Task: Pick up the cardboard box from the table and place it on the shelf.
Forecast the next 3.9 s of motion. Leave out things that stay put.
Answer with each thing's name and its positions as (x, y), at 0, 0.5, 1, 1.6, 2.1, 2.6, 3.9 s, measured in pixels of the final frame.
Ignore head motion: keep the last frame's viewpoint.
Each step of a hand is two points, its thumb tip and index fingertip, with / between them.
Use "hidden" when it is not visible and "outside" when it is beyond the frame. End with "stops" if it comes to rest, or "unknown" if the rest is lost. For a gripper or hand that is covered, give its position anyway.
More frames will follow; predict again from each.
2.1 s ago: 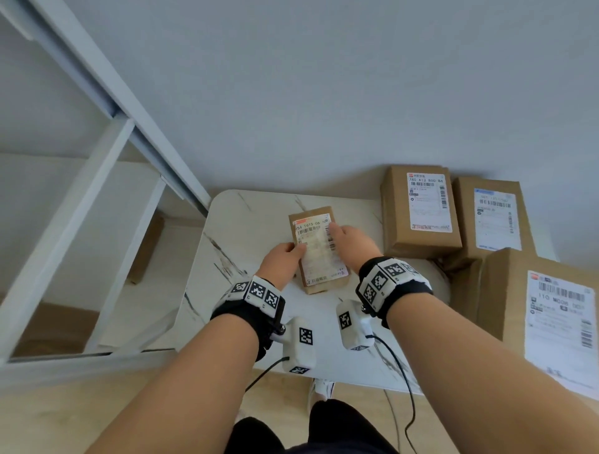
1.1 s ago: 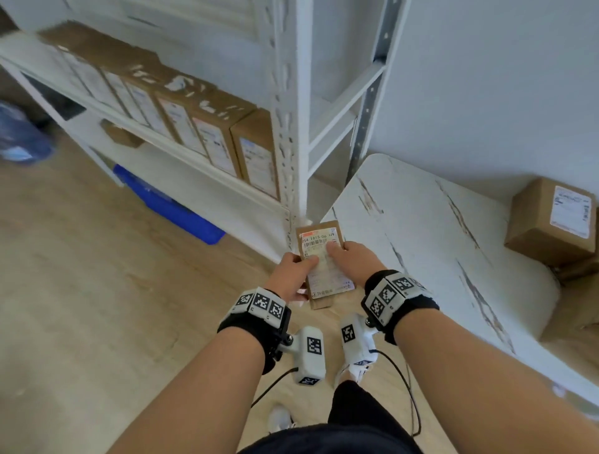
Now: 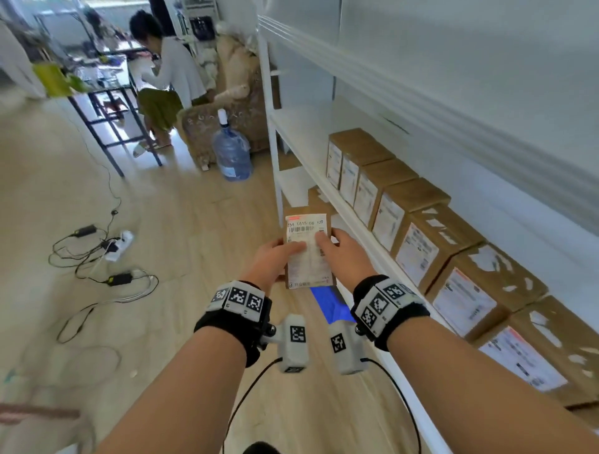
small cardboard box with yellowed label: (308, 248) (260, 164) (286, 127) (310, 118) (319, 125) (328, 134) hidden
left hand: (303, 243)/(302, 242) (260, 167)/(264, 162) (282, 138)/(290, 130) (309, 111)/(309, 120) (322, 114)/(328, 120) (332, 120)/(339, 128) outside
right hand: (319, 230)/(319, 229) (273, 153)/(276, 157) (302, 112)/(304, 129) (319, 119)/(329, 125) (335, 117)/(345, 109) (342, 133)/(352, 129) outside

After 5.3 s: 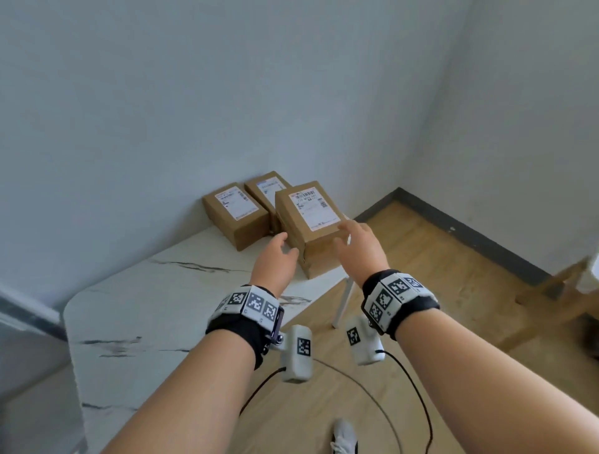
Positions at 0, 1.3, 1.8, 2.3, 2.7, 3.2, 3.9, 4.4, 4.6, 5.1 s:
large cardboard box with white label: (310, 215) (216, 324) outside hidden hidden hidden hidden hidden hidden hidden
left hand: (294, 245)/(286, 229) (225, 360)/(204, 357) outside unknown
right hand: (341, 236)/(338, 221) (216, 303)/(237, 295) outside unknown

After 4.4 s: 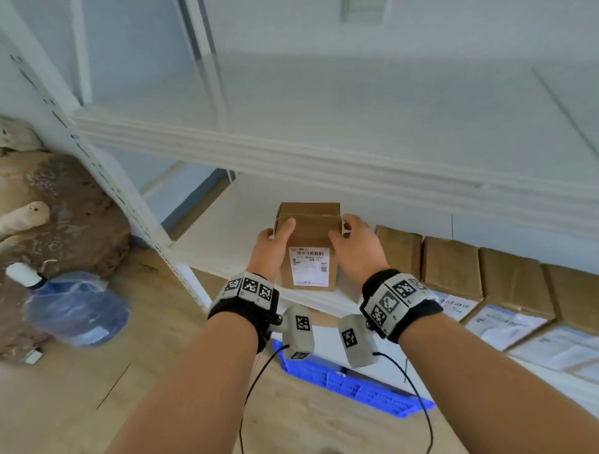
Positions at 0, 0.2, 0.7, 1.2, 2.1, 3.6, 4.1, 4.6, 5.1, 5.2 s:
large cardboard box with white label: (310, 245) (313, 244) (336, 252) stops
left hand: (293, 219)/(280, 230) (299, 218)/(295, 226) (329, 217)/(316, 223) (402, 220)/(395, 193) outside outside outside outside outside outside
right hand: (333, 230)/(338, 218) (374, 229)/(366, 217) (392, 258)/(381, 237) (482, 296)/(473, 269) unknown

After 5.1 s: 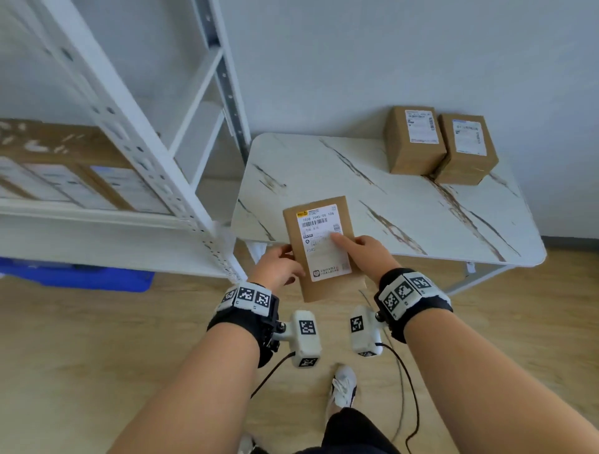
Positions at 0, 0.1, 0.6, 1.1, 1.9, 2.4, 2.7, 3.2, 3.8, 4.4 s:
cardboard box with yellow-logo label: (323, 247) (291, 265) (71, 304) outside outside outside outside outside outside outside
left hand: (302, 276)/(297, 250) (270, 291)/(265, 268) (21, 344)/(24, 319) outside outside outside outside outside outside outside
right hand: (333, 234)/(341, 250) (298, 249)/(309, 269) (32, 306)/(92, 281) outside outside outside outside outside outside outside

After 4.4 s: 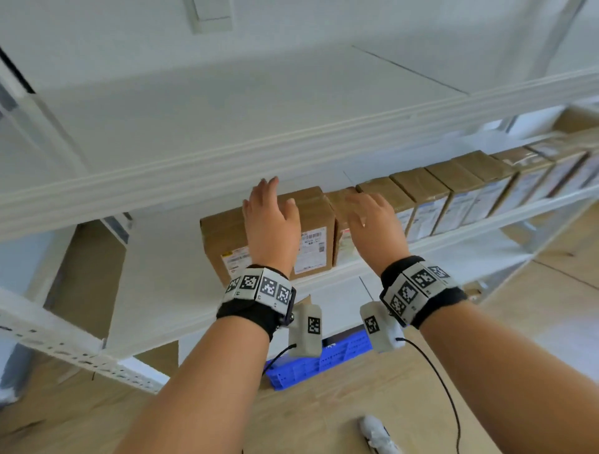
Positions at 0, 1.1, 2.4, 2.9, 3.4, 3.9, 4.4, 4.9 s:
cardboard box with red-logo label: (594, 122) (594, 122) (594, 122) (594, 122) (596, 118) (589, 139) outside outside
left hand: (288, 198)/(276, 177) outside outside outside outside/(595, 120) outside/(590, 139) outside outside
right hand: (355, 212)/(347, 198) outside outside outside outside outside outside outside

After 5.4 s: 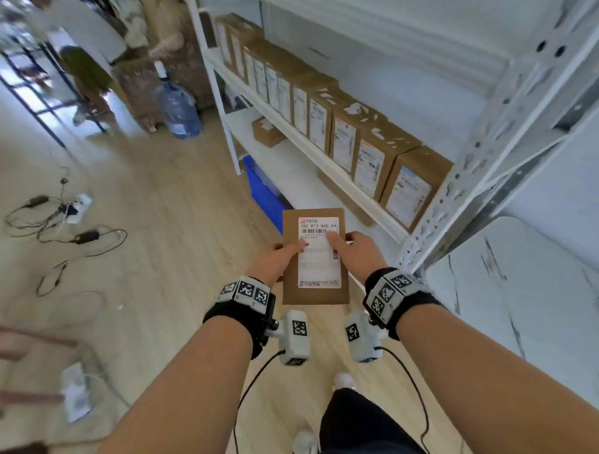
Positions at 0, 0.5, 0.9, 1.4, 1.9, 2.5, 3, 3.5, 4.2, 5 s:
cardboard box with red-logo label: (315, 256) (235, 169) (189, 119) (167, 74) (180, 40) (203, 24) (205, 20) (215, 27) (209, 17) hidden
left hand: (305, 240)/(295, 248) (219, 151)/(213, 162) (172, 103)/(172, 110) (152, 59)/(153, 60) (169, 36)/(172, 34) (195, 23)/(199, 24) outside/(208, 14) (209, 4)/(220, 21) (209, 6)/outside (244, 81)/(262, 66)
right hand: (326, 228)/(339, 237) (238, 140)/(249, 152) (192, 92)/(200, 102) (168, 51)/(180, 58) (181, 22)/(190, 28) (198, 16)/(212, 18) (208, 13)/(217, 5) (219, 23)/(228, 17) (216, 19)/(223, 11) (232, 114)/(248, 109)

